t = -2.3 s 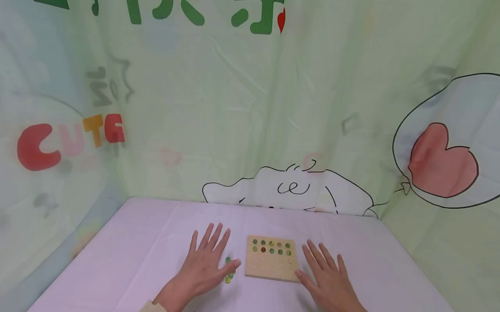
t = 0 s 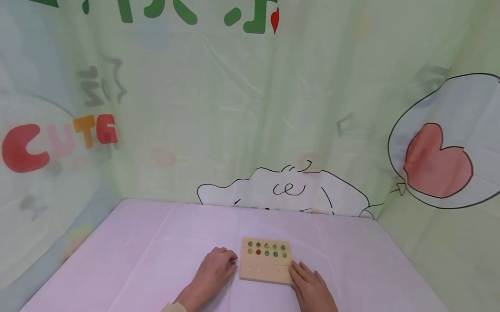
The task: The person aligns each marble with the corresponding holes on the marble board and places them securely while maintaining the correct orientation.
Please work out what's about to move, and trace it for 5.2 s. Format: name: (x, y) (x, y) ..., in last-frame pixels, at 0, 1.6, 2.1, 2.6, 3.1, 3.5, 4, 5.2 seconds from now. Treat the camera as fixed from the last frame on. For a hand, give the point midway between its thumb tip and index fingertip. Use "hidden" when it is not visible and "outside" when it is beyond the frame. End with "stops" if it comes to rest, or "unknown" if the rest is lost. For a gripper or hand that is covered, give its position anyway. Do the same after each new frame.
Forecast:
red glass marble: (234, 262) hidden hidden hidden hidden hidden hidden (285, 263)
left hand: (248, 263) (266, 254) (278, 254) (293, 257) (299, 260) (300, 262) (299, 261) (291, 258)

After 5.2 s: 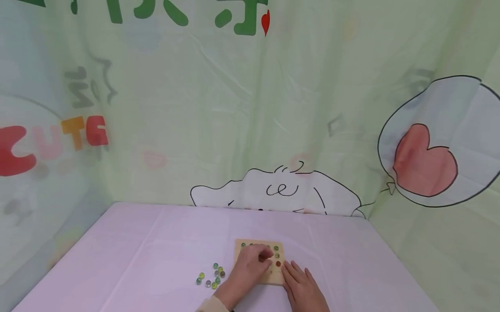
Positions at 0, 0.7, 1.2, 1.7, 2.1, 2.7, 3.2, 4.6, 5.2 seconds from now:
left hand: (283, 258) (265, 253) (244, 246) (230, 252) (229, 259) (230, 264) (232, 262) (267, 254) (278, 254)

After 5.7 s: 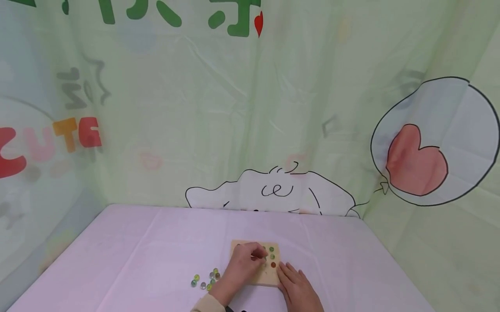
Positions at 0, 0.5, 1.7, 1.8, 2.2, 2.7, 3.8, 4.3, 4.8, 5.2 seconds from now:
left hand: (276, 257) (277, 261) (270, 255) (267, 254) (252, 252) (238, 253) (232, 266) (232, 267) (233, 265) (238, 260)

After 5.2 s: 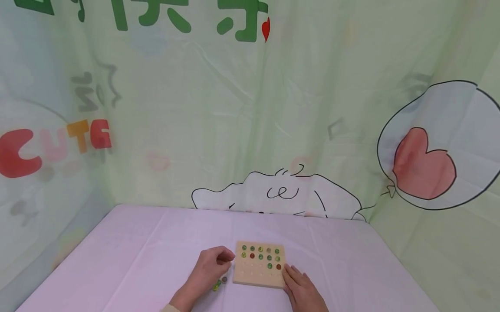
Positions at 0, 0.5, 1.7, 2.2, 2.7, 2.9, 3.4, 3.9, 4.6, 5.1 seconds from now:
left hand: (244, 261) (253, 258) (273, 260) (276, 262) (276, 263) (276, 263) (274, 259) (275, 258) (267, 254) (257, 254)

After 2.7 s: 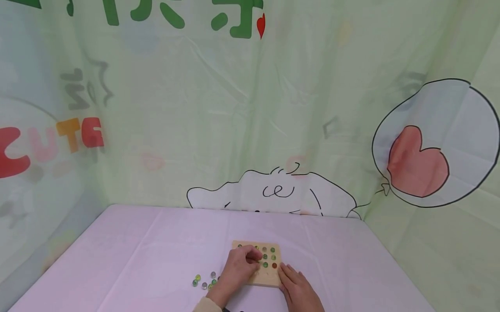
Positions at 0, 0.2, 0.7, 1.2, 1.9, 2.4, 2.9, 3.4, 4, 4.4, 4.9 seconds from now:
left hand: (272, 262) (272, 262) (270, 258) (270, 257) (263, 253) (253, 254) (243, 254) (238, 263) (239, 274) stops

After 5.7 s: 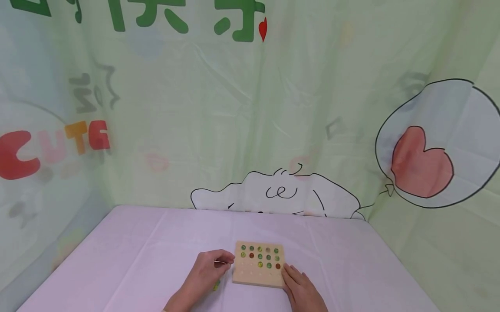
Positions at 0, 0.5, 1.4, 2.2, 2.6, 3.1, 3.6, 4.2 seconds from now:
left hand: (244, 262) (250, 258) (261, 258) stops

